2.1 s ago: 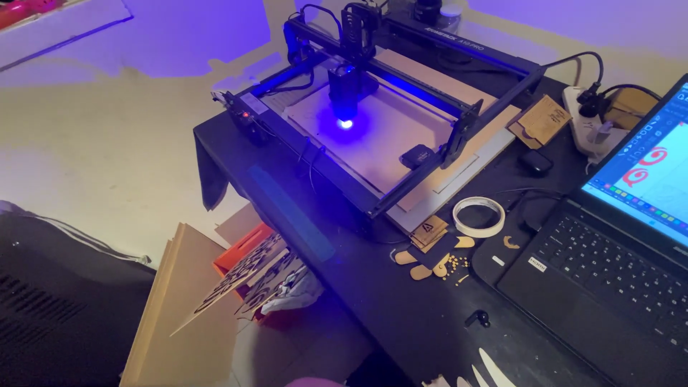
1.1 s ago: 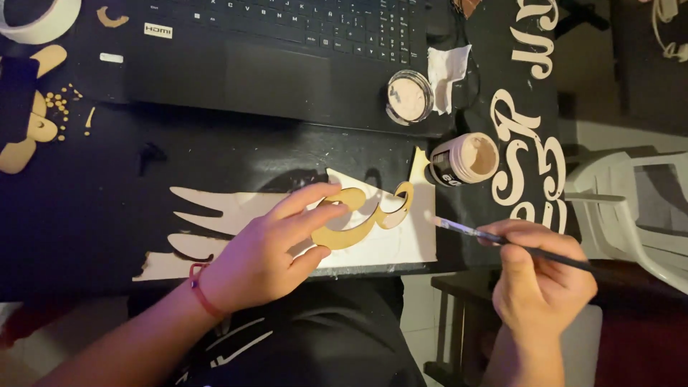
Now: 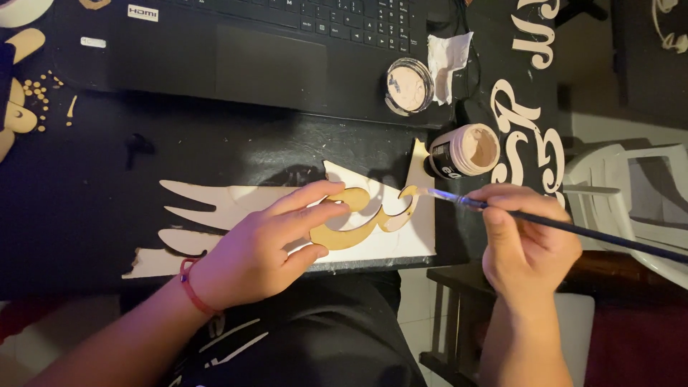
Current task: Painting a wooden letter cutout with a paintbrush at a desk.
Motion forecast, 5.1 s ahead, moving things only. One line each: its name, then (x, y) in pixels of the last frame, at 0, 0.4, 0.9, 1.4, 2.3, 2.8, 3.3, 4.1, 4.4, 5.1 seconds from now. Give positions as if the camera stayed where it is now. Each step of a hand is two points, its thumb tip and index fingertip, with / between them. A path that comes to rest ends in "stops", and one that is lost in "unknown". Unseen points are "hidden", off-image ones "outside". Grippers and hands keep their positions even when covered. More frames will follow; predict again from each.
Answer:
black-handled paintbrush: (548, 223) (552, 230) (553, 220) (557, 218) (533, 238) (476, 279) (498, 266) (520, 235) (534, 194) (543, 234)
wooden cursive letter E cutout: (368, 224) (371, 228) (370, 230) (369, 229) (369, 226) (368, 221) (372, 223) (374, 227) (377, 238) (377, 235)
left hand: (317, 244)/(343, 213) (317, 248)/(346, 213) (316, 252)/(346, 215) (314, 250)/(345, 216) (314, 249)/(344, 214) (317, 246)/(342, 211) (318, 248)/(344, 214) (319, 252)/(345, 216) (317, 262)/(345, 218) (316, 257)/(345, 215)
right hand: (490, 208)/(495, 208) (487, 218)/(492, 216) (492, 208)/(498, 206) (491, 205)/(497, 204) (506, 226)/(522, 224) (446, 250)/(458, 250) (469, 245)/(476, 244) (529, 227)/(528, 234) (533, 183)/(520, 201) (540, 217)/(535, 234)

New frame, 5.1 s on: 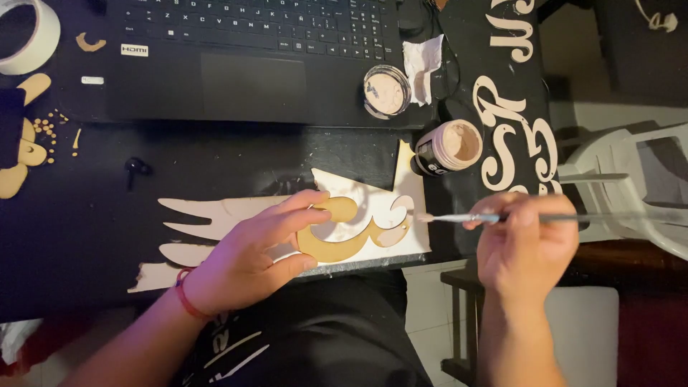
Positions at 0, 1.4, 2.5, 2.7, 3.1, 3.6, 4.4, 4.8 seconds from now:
black-handled paintbrush: (521, 218) (518, 273) (479, 300) (507, 296) (477, 266) (477, 262) (473, 257) (473, 258)
left hand: (307, 259)/(329, 216) (308, 259)/(328, 216) (309, 261)/(330, 221) (313, 261)/(337, 224) (324, 263)/(342, 217) (322, 259)/(342, 220) stops
right hand: (517, 201)/(514, 219) (495, 261)/(500, 258) (459, 282)/(463, 281) (489, 283)/(496, 284) (436, 249)/(442, 254) (423, 247)/(429, 251) (423, 246)/(431, 252) (420, 248)/(426, 251)

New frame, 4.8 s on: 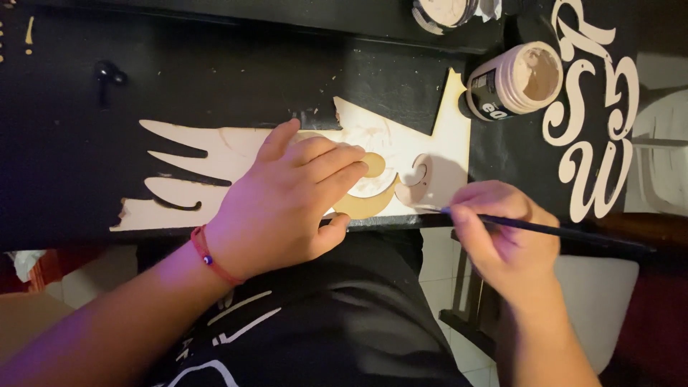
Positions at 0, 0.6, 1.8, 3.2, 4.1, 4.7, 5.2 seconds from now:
black-handled paintbrush: (532, 227) (528, 208) (557, 225) (517, 246) (490, 252) (496, 251) (503, 246)
left hand: (339, 213)/(365, 172) (340, 212)/(362, 173) (340, 212)/(362, 172) (339, 202)/(378, 181) (333, 207)/(370, 171) stops
right hand: (462, 208)/(469, 213) (466, 195)/(472, 196) (487, 209)/(494, 207) (475, 209)/(481, 223) (455, 224)/(468, 230) (456, 216)/(464, 229) (463, 208)/(470, 225)

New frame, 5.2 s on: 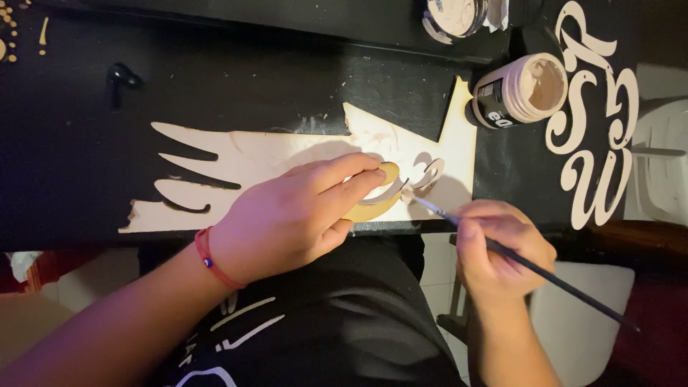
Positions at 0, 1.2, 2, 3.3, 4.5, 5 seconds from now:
black-handled paintbrush: (512, 255) (501, 282) (472, 294) (502, 282) (496, 265) (496, 273)
left hand: (340, 213)/(382, 179) (340, 221)/(385, 168) (347, 221)/(383, 164) (352, 215)/(345, 208) (342, 210)/(340, 213) (343, 224)/(349, 223)
right hand: (472, 217)/(479, 233) (463, 245)/(468, 256) (436, 256)/(439, 266) (465, 248)/(473, 256) (441, 240)/(449, 244) (434, 244)/(443, 250)

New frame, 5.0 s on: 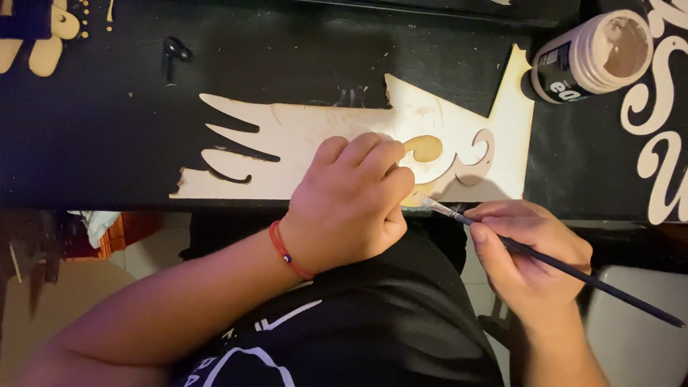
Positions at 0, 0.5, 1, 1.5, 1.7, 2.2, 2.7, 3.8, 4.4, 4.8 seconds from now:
black-handled paintbrush: (546, 258) (552, 262) (565, 275) (567, 282) (570, 283) (571, 286) (574, 287) (581, 296) (594, 287) (607, 249)
wooden cursive letter E cutout: (443, 177) (442, 190) (444, 192) (445, 193) (445, 192) (442, 193) (439, 196) (442, 197) (435, 163) (454, 158)
left hand: (377, 199)/(382, 197) (367, 204)/(380, 198) (373, 206)/(379, 207) (379, 203)/(383, 205) (382, 212)/(383, 204) (377, 216)/(382, 212) (367, 210)/(377, 211) (367, 201)/(369, 210) (397, 221)/(385, 205) (416, 193)/(393, 208)
right hand: (474, 224)/(484, 231) (487, 232)/(497, 239) (538, 258)/(553, 257) (540, 263)/(553, 263) (543, 265)/(554, 263) (544, 266)/(558, 266) (549, 264)/(565, 267) (552, 273)/(559, 276) (542, 257)/(542, 247) (539, 222)/(552, 220)

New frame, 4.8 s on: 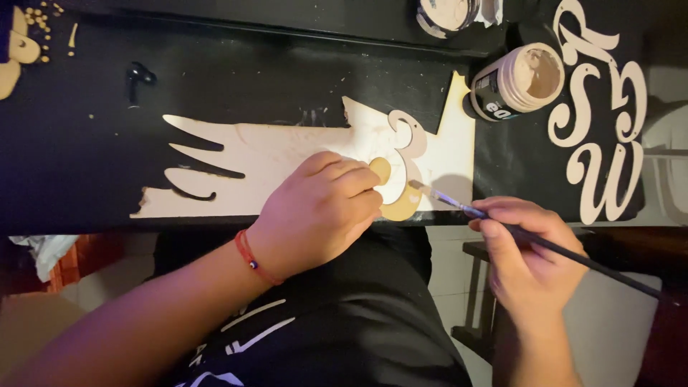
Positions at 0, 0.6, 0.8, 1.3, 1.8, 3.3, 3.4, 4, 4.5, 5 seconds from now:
black-handled paintbrush: (540, 242) (524, 233) (519, 224) (517, 225) (515, 232) (536, 211) (551, 195) (544, 181) (550, 149) (546, 148)
right hand: (484, 222)/(494, 220) (474, 213)/(483, 216) (456, 199)/(462, 205) (452, 203)/(459, 211) (446, 214)/(453, 222) (486, 201)/(492, 207) (486, 191)/(492, 197) (478, 175)/(484, 179) (491, 143)/(497, 154) (476, 138)/(484, 146)

